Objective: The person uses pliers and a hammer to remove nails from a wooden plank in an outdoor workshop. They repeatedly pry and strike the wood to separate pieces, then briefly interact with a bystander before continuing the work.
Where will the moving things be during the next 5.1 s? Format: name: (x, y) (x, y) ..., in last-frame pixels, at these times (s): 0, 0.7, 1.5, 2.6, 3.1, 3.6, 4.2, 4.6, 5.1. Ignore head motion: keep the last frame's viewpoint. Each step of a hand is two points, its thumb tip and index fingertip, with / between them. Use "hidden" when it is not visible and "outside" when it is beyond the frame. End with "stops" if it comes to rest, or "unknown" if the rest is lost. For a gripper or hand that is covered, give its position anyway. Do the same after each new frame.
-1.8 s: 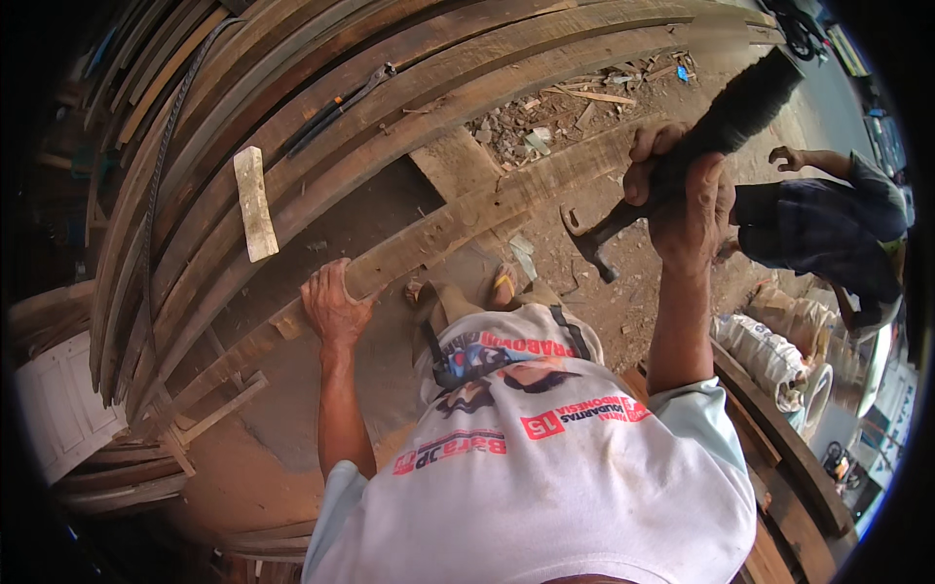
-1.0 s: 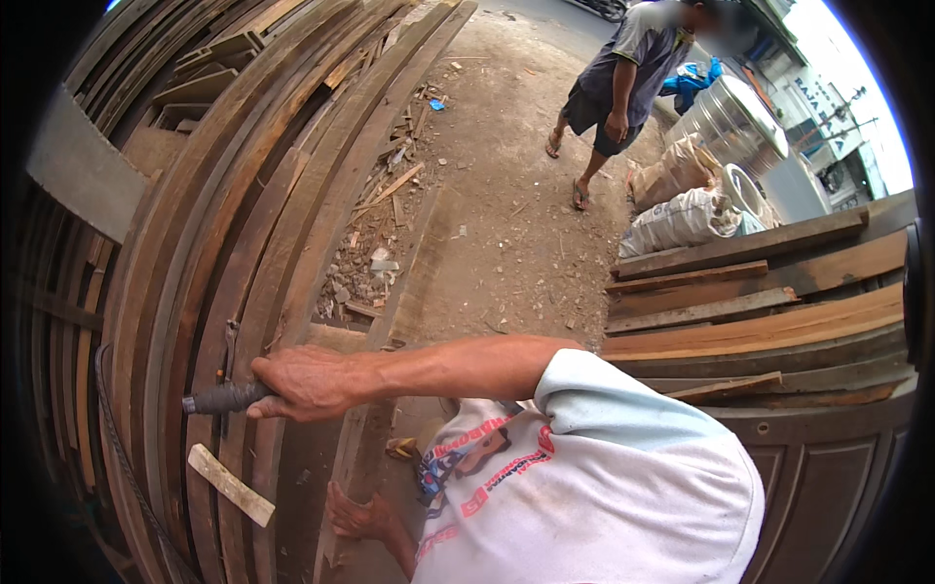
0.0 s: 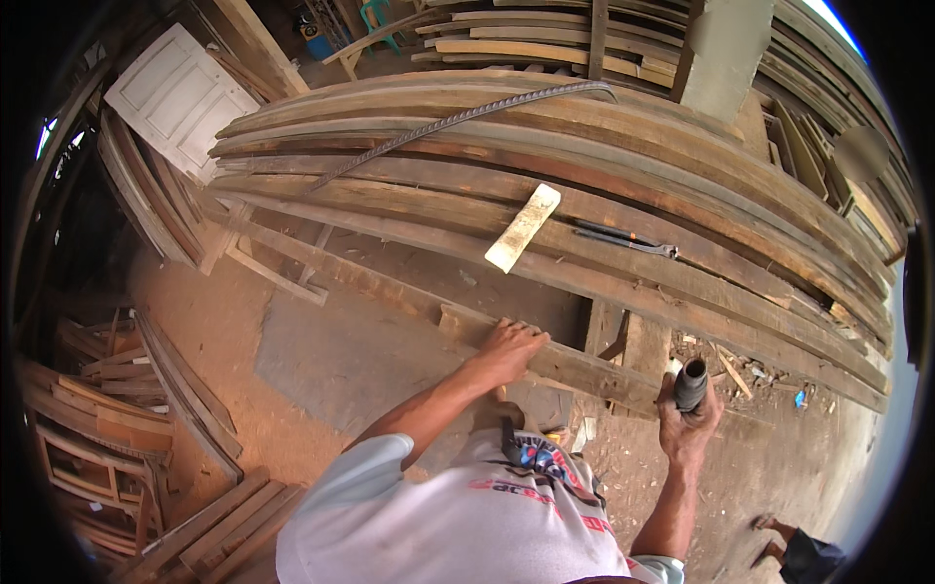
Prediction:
claw hammer with black wrapped handle: (690, 391) (720, 330) (715, 409) (713, 390) (733, 362) (786, 386) (786, 383) (752, 357) (765, 347)
long wooden plank with attached strip: (497, 339) (520, 341) (548, 349) (578, 361) (563, 351) (596, 362) (598, 364) (577, 359) (577, 362)
left hand: (522, 369)/(543, 340) (527, 364)/(544, 334) (517, 364)/(535, 327) (563, 378)/(582, 339) (565, 383)/(580, 344) (576, 380)/(591, 341) (581, 386)/(599, 343) (551, 374)/(572, 338) (557, 376)/(573, 342)
right hand: (664, 383)/(676, 388) (705, 299)/(707, 321) (692, 391)/(708, 397) (696, 361)/(714, 377) (718, 327)/(719, 349) (790, 338)/(782, 355) (800, 335)/(788, 356) (737, 325)/(739, 336) (753, 311)/(746, 327)

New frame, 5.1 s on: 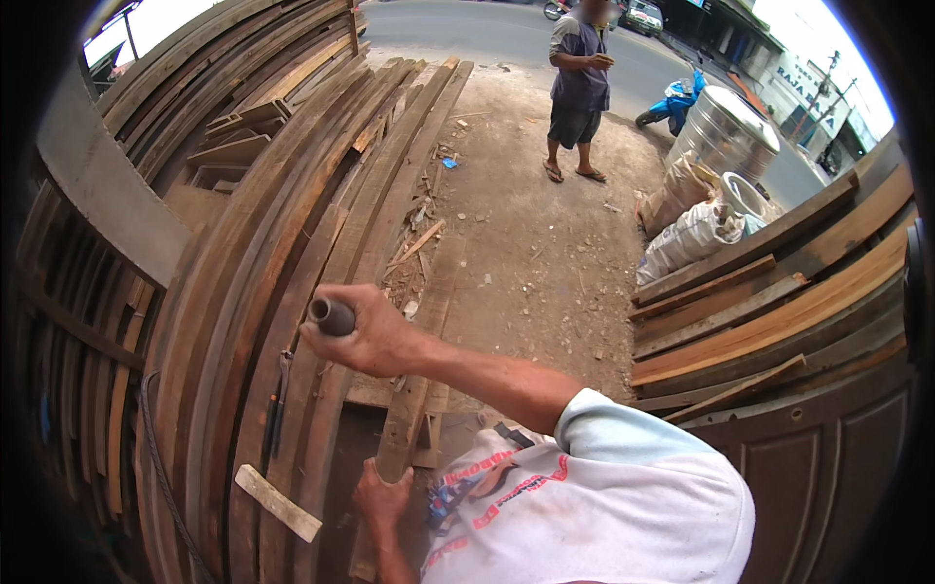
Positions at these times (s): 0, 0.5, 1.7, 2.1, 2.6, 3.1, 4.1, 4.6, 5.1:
claw hammer with black wrapped handle: (339, 318) (468, 270) (415, 394) (390, 409) (431, 418) (501, 353) (512, 324) (472, 370) (473, 304)
long wooden plank with attached strip: (392, 464) (386, 466) (371, 510) (371, 510) (371, 510) (369, 481) (360, 479) (360, 479) (374, 458)
left hand: (411, 471)/(376, 460) (406, 483)/(371, 468) (419, 445)/(398, 423) (406, 467)/(406, 458) (412, 496)/(358, 471) (398, 496)/(370, 481) (459, 431)/(413, 400) (465, 445)/(452, 425) (408, 429)/(361, 394)
right hand: (303, 343)/(321, 344) (498, 200)/(490, 220) (463, 298)/(433, 329) (421, 365)/(398, 365) (416, 465)/(420, 429) (504, 348)/(502, 349) (518, 300)/(505, 309) (500, 378)/(459, 376) (485, 259)/(470, 278)

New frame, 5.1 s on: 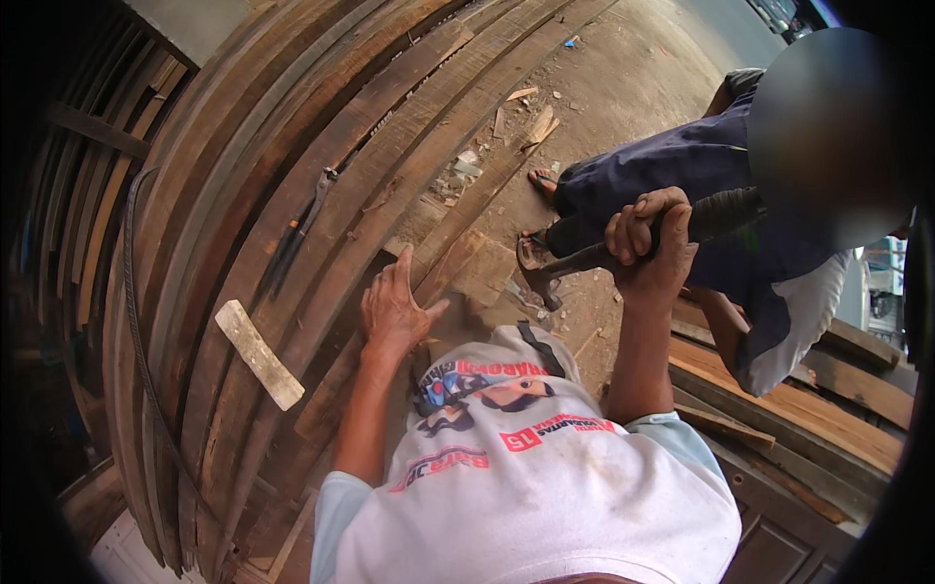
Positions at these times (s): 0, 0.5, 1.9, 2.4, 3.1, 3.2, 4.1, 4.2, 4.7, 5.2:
claw hammer with black wrapped handle: (636, 241) (612, 119) (555, 59) (491, 76) (586, 62) (578, 61) (487, 77) (552, 78) (608, 219) (595, 316)
left hand: (442, 306)/(407, 246) (439, 307)/(403, 251) (443, 310)/(404, 261) (437, 305)/(399, 259) (434, 306)/(398, 258) (434, 305)/(398, 258) (432, 302)/(396, 257) (432, 302)/(395, 257) (424, 306)/(391, 256) (420, 318)/(388, 269)
right hand: (683, 208)/(645, 209) (644, 70)/(617, 86) (507, 41)/(528, 42) (456, 72)/(484, 61) (550, 33)/(551, 49) (539, 32)/(545, 43) (450, 75)/(474, 64) (506, 67)/(521, 69) (591, 203)/(576, 206) (589, 346)/(582, 308)

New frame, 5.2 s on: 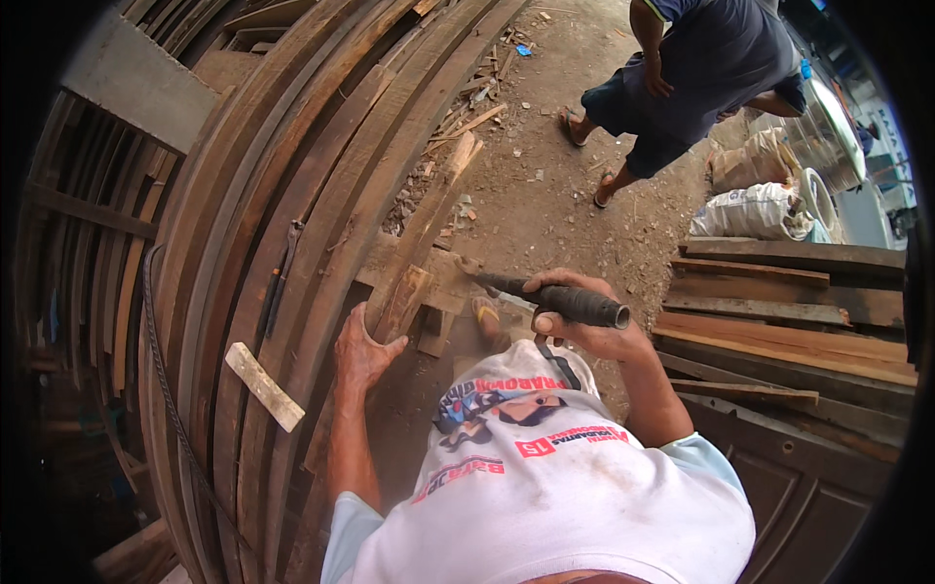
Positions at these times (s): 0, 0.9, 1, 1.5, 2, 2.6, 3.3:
claw hammer with black wrapped handle: (538, 295) (561, 322) (561, 323) (563, 326) (562, 288) (518, 248) (503, 257)
long wooden plank with attached strip: (371, 343) (363, 331) (362, 331) (368, 352) (357, 374) (368, 423) (364, 417)
left hand: (401, 341)/(364, 302) (377, 359)/(340, 301) (377, 361)/(339, 302) (383, 380)/(378, 333) (372, 400)/(341, 345) (404, 389)/(375, 361) (403, 391)/(368, 355)
right hand: (534, 325)/(527, 291) (593, 303)/(555, 310) (590, 308)/(554, 315) (578, 305)/(555, 311) (574, 291)/(555, 283) (514, 289)/(527, 264) (505, 289)/(502, 267)

